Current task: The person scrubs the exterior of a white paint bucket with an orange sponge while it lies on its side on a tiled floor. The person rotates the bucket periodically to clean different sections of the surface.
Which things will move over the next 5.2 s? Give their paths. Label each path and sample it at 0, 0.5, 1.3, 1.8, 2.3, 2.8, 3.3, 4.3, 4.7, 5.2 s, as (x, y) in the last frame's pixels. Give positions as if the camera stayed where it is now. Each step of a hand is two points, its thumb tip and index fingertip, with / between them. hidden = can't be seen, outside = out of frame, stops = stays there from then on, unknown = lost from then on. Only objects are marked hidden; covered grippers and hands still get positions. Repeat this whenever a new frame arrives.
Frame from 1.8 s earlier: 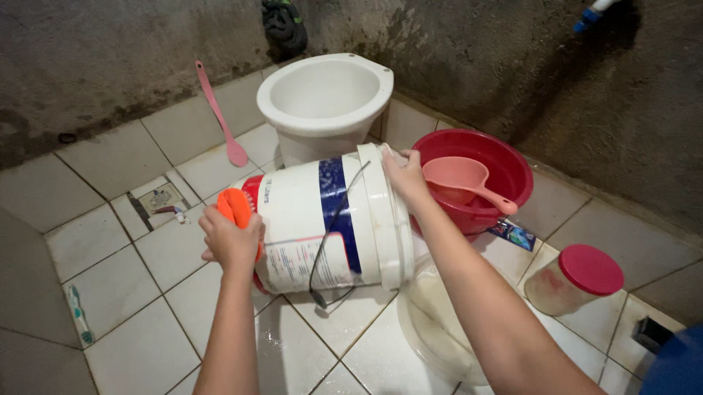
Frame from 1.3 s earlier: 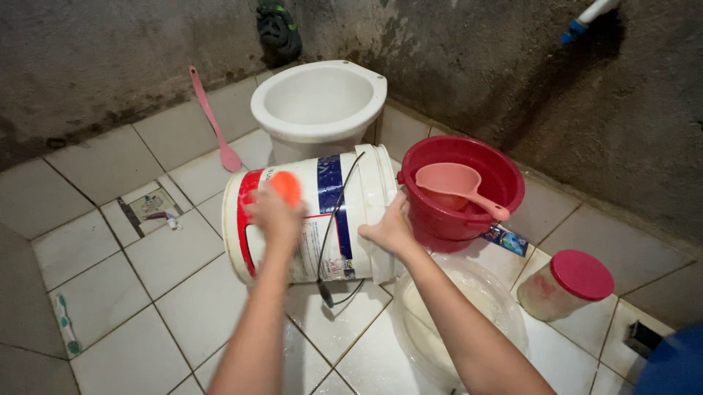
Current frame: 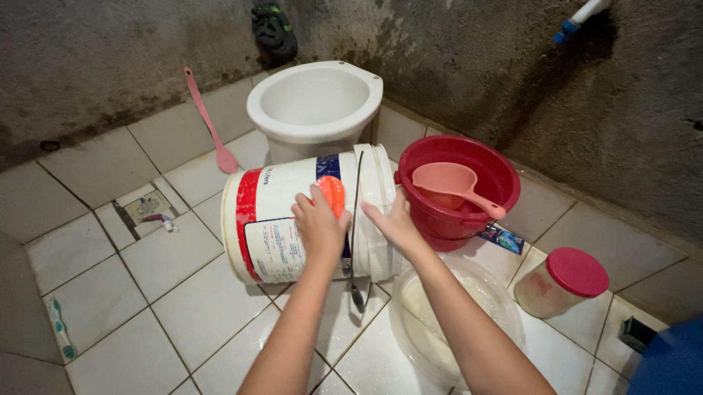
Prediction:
orange scrub brush: (330, 200) (310, 200) (294, 187) (236, 188) (335, 203) (238, 205) (354, 212) (359, 232) (335, 164) (282, 209)
left hand: (346, 214)/(312, 186) (328, 210)/(294, 187) (306, 197)/(279, 174) (257, 193)/(224, 181) (347, 212)/(320, 186) (258, 210)/(221, 194) (368, 216)/(339, 195) (373, 231)/(343, 210) (349, 166)/(322, 146) (299, 209)/(267, 193)
right hand: (365, 209)/(395, 185) (355, 225)/(400, 179) (356, 217)/(400, 172) (361, 213)/(400, 169) (360, 216)/(402, 171) (361, 215)/(402, 170) (377, 187)/(395, 172) (377, 183)/(392, 169) (378, 184)/(391, 170) (375, 185)/(386, 174)

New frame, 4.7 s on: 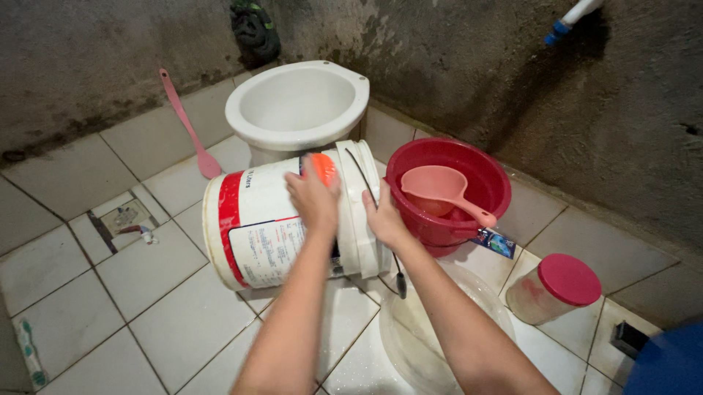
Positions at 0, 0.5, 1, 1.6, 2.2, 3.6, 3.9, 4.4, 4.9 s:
orange scrub brush: (320, 173) (266, 223) (266, 226) (231, 234) (245, 235) (339, 245) (325, 166) (336, 226) (362, 186)
left hand: (335, 176)/(306, 155) (283, 222)/(250, 207) (283, 227)/(246, 213) (248, 233)/(214, 227) (262, 228)/(227, 215) (353, 240)/(323, 224) (339, 170)/(313, 152) (351, 223)/(322, 205) (375, 195)/(352, 168)
right hand: (365, 192)/(378, 177) (363, 194)/(374, 181) (364, 193)/(374, 184) (364, 193)/(374, 185) (365, 174)/(363, 182) (373, 180)/(372, 187) (374, 181)/(373, 190) (374, 186)/(373, 193) (374, 198)/(373, 200)

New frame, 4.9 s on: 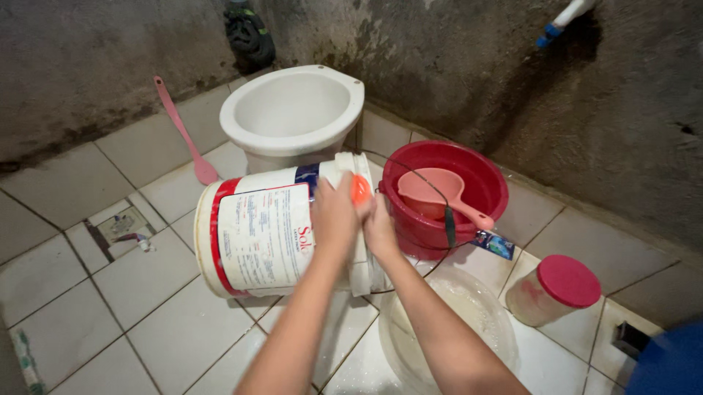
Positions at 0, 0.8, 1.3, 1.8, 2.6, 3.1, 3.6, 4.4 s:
orange scrub brush: (358, 193) (312, 171) (226, 208) (263, 205) (322, 227) (230, 219) (332, 237) (272, 190)
left hand: (371, 202)/(348, 175) (323, 174)/(301, 153) (248, 203)/(216, 193) (279, 209)/(243, 184) (336, 232)/(309, 207) (246, 208)/(214, 206) (346, 235)/(319, 214) (287, 190)/(252, 177)

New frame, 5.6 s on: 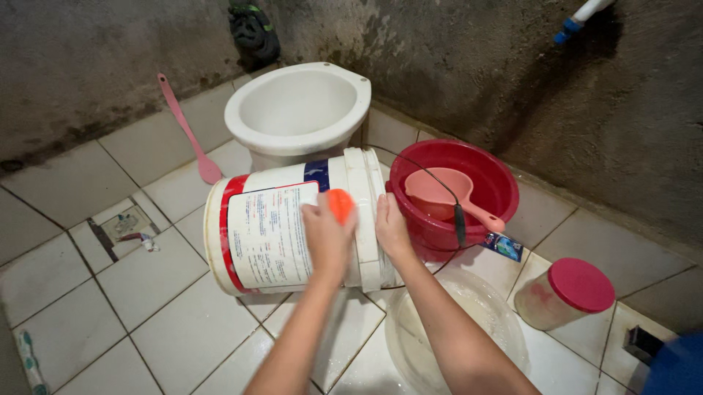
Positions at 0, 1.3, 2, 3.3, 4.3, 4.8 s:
orange scrub brush: (339, 210) (332, 161) (378, 180) (369, 149) (447, 322) (429, 304)
left hand: (350, 209)/(317, 193) (338, 154)/(326, 161) (360, 211)/(353, 187) (374, 256)/(350, 184) stops
right hand: (382, 197)/(380, 208) (336, 179)/(335, 155) (386, 184)/(396, 160) (353, 145)/(376, 124) (437, 321)/(459, 299) (415, 308)/(432, 292)

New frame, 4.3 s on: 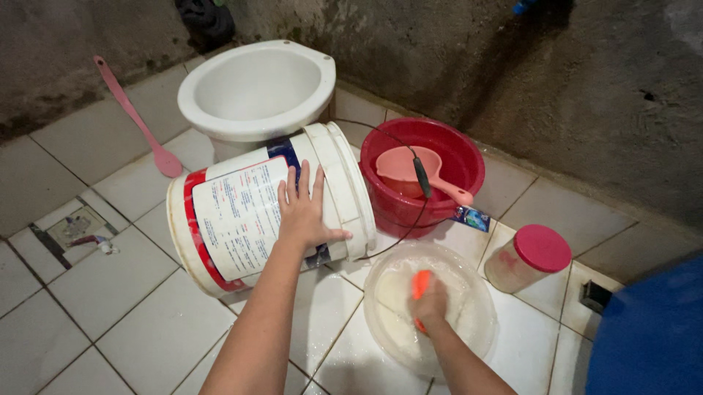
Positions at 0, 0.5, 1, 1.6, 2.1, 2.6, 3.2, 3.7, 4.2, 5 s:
orange scrub brush: (421, 293) (402, 278) (330, 148) (321, 147) (319, 137) (350, 170) (356, 201) (337, 136) (354, 172) (372, 201)
left hand: (348, 239)/(316, 167) (347, 240)/(316, 167) (344, 241)/(313, 169) (343, 241)/(304, 169) (345, 239)/(305, 168) (324, 244)/(301, 170) (324, 244)/(299, 170) (324, 246)/(299, 171) (324, 244)/(299, 171) (203, 241)/(178, 253)
right hand: (411, 294)/(430, 270) (390, 283)/(405, 267) (322, 156)/(339, 130) (312, 158)/(332, 131) (308, 148)/(328, 121) (336, 172)/(361, 151) (342, 201)/(368, 176) (322, 141)/(345, 120) (341, 173)/(372, 150) (356, 204)/(378, 181)

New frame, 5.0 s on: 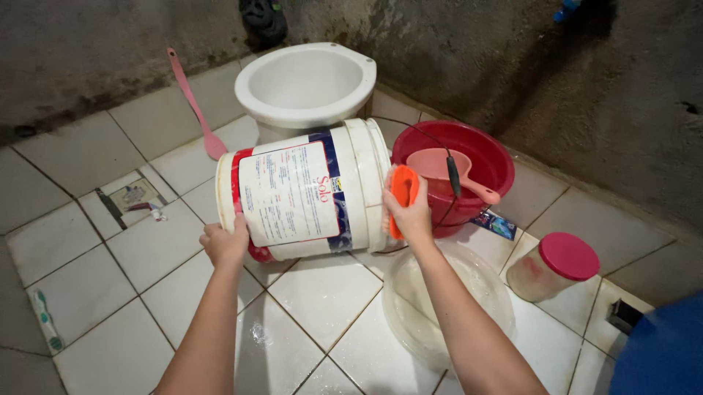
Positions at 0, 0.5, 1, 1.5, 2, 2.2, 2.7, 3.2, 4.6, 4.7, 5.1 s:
white paint bucket with red and blue stripes: (308, 192) (311, 219) (297, 205) (299, 203) (300, 204) (301, 204) (300, 203) (297, 202) (304, 202) stops
orange scrub brush: (402, 195) (385, 140) (367, 170) (338, 117) (358, 132) (352, 125) (369, 137) (382, 179) (335, 182) (324, 163) (331, 209)
left hand: (243, 217)/(219, 227) (239, 206)/(207, 210) (325, 187)/(311, 163) (322, 181)/(308, 157) (322, 183)/(306, 158) (321, 183)/(303, 159) (321, 184)/(304, 159) (320, 183)/(304, 160) (273, 208)/(259, 184) stops
right hand: (387, 196)/(410, 177) (370, 135)/(387, 126) (355, 179)/(376, 151) (330, 131)/(347, 106) (347, 145)/(368, 119) (340, 136)/(364, 115) (354, 139)/(378, 122) (369, 183)/(395, 162) (332, 202)/(344, 164) (317, 180)/(329, 148) (324, 224)/(339, 193)

